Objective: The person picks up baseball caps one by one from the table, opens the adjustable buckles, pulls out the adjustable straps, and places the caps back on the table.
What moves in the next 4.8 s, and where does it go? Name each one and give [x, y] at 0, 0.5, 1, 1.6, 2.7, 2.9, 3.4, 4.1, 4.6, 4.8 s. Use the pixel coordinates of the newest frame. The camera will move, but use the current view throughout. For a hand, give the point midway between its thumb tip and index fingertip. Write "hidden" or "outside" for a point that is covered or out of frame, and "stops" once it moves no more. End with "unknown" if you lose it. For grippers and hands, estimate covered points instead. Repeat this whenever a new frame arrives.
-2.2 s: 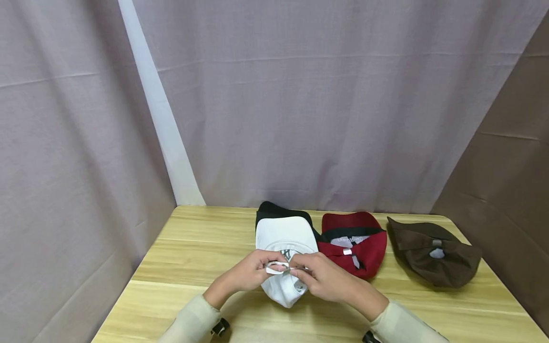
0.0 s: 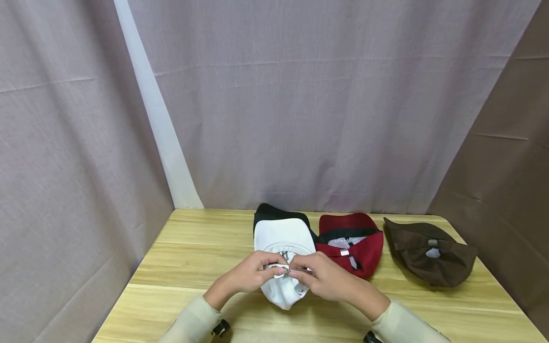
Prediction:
right hand: [300, 276] [302, 274] [303, 272] [300, 274] [304, 274] [304, 273] [304, 274] [303, 270] [309, 260] [311, 258]

